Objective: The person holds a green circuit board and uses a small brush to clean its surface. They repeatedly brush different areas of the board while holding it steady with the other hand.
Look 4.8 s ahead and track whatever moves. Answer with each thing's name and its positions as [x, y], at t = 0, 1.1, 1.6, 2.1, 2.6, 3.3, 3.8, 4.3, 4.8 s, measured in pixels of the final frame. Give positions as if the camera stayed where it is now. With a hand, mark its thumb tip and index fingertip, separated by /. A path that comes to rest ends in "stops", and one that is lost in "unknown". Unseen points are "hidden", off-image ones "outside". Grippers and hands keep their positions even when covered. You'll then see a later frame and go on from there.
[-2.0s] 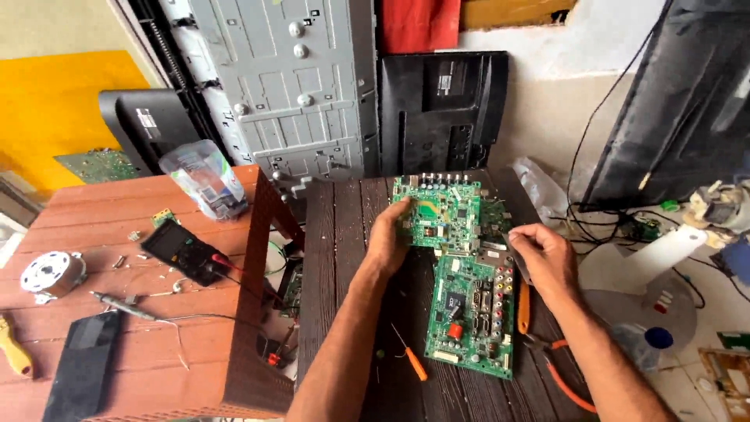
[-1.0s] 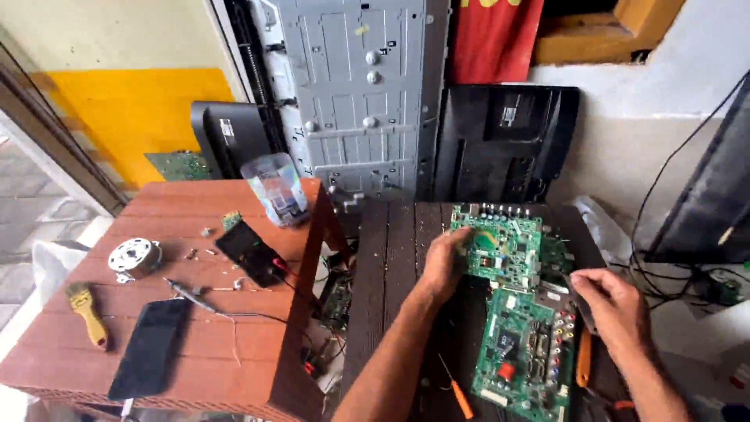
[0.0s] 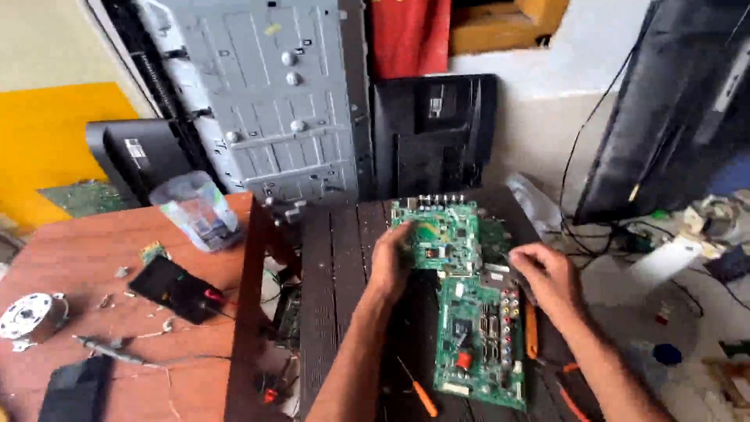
green circuit board with a yellow arc mark: [437, 236] [435, 232] [435, 230] [434, 232] [434, 232] [435, 231] [416, 231] [421, 240] [414, 234]
left hand: [410, 221]/[415, 219] [405, 234]/[404, 233] [405, 236]/[403, 233] [405, 242]/[402, 238] [407, 241]/[404, 237] [418, 233]/[412, 229] [401, 224]/[397, 224] [407, 229]/[403, 228] [403, 228]/[396, 229]
right hand: [511, 254]/[511, 251] [510, 258]/[508, 255] [510, 258]/[508, 253] [510, 259]/[507, 255] [510, 254]/[508, 249] [510, 257]/[507, 253] [512, 253]/[511, 247] [477, 264]/[472, 258] [465, 279]/[458, 283]

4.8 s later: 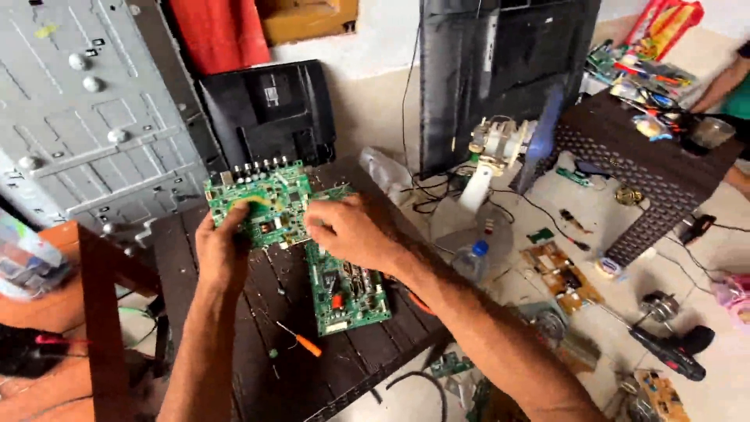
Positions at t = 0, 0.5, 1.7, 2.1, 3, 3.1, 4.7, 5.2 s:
green circuit board with a yellow arc mark: [260, 205] [262, 205] [258, 222] [260, 222] [267, 212] stops
left hand: [246, 202]/[241, 205] [246, 204]/[240, 204] [241, 228]/[235, 228] [244, 227]/[236, 227] [248, 218]/[243, 217] [246, 222]/[240, 221] [249, 219]/[242, 218] [251, 217]/[246, 216]
right hand: [313, 230]/[307, 234] [307, 260]/[301, 255] [369, 218]/[367, 208] stops

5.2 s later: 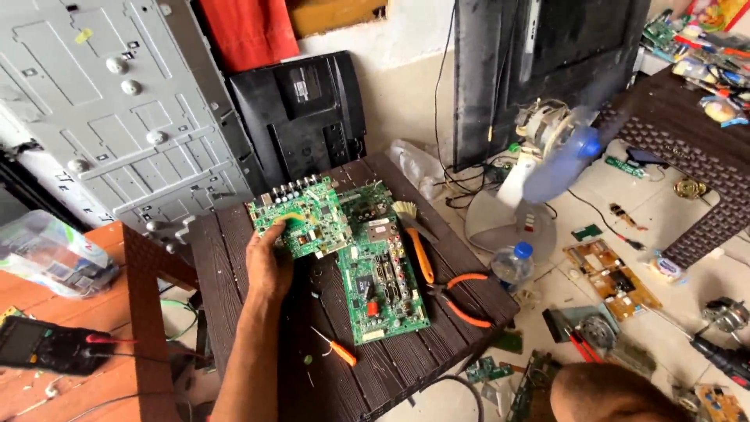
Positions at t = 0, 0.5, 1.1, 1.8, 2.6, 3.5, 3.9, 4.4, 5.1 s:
flat metal blade: [424, 231] [424, 231] [425, 232] [421, 221] [412, 202] stops

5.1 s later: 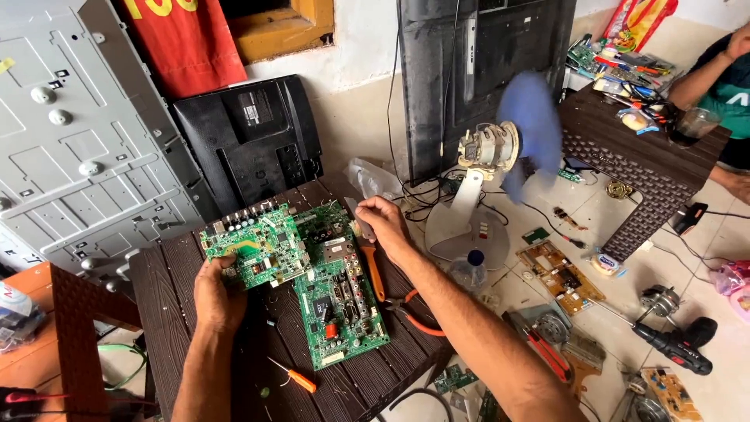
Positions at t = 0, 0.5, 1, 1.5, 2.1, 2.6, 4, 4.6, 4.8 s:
flat metal blade: [361, 219] [360, 219] [360, 219] [360, 220] [361, 219] [360, 218] [402, 221] hidden hidden
right hand: [357, 209]/[357, 206] [356, 209]/[356, 207] [356, 209]/[356, 207] [356, 210]/[356, 208] [357, 211]/[357, 212] [357, 210]/[357, 211] [396, 213]/[399, 213] [371, 227]/[387, 194] [364, 206]/[385, 158]

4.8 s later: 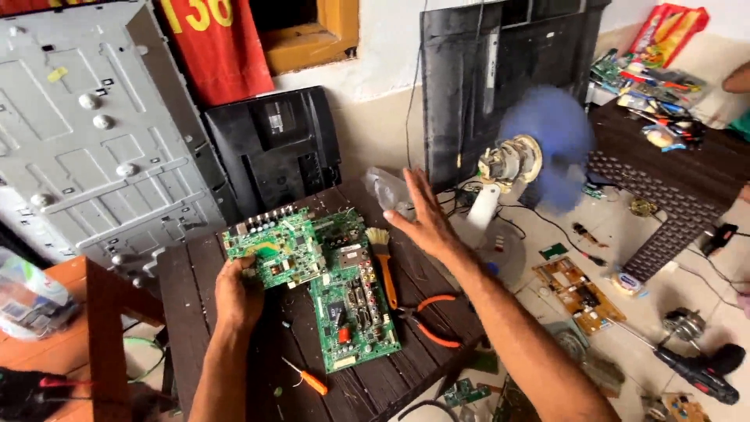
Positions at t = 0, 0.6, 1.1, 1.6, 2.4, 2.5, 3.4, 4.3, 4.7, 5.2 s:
left hand: [253, 262]/[248, 258] [252, 268]/[247, 261] [245, 255]/[248, 249] [243, 254]/[250, 249] [254, 247]/[254, 244] [256, 247]/[256, 243] [244, 270]/[241, 266] [251, 259]/[249, 253] stops
right hand: [382, 213]/[404, 168] [392, 216]/[393, 197] [408, 208]/[401, 200] [403, 213]/[395, 210] [344, 210]/[344, 193] [328, 213]/[328, 203] [403, 219]/[405, 226] [328, 259]/[322, 247] [301, 254]/[294, 253] [313, 291]/[307, 279]

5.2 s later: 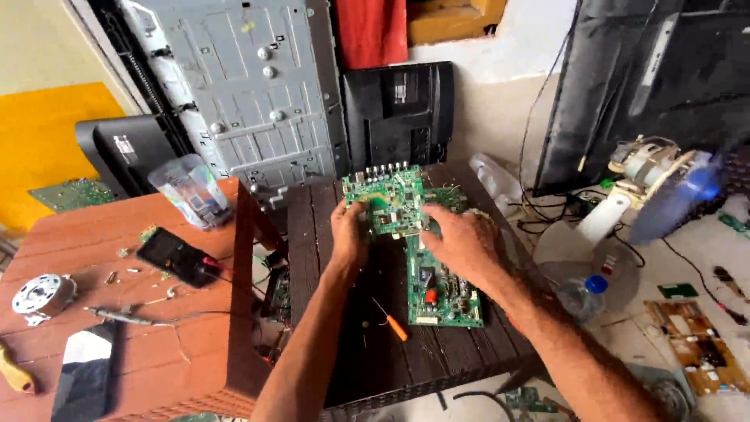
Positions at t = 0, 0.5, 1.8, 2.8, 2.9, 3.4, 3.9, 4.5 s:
right hand: [422, 247]/[418, 237] [419, 255]/[416, 254] [490, 216]/[503, 230] stops

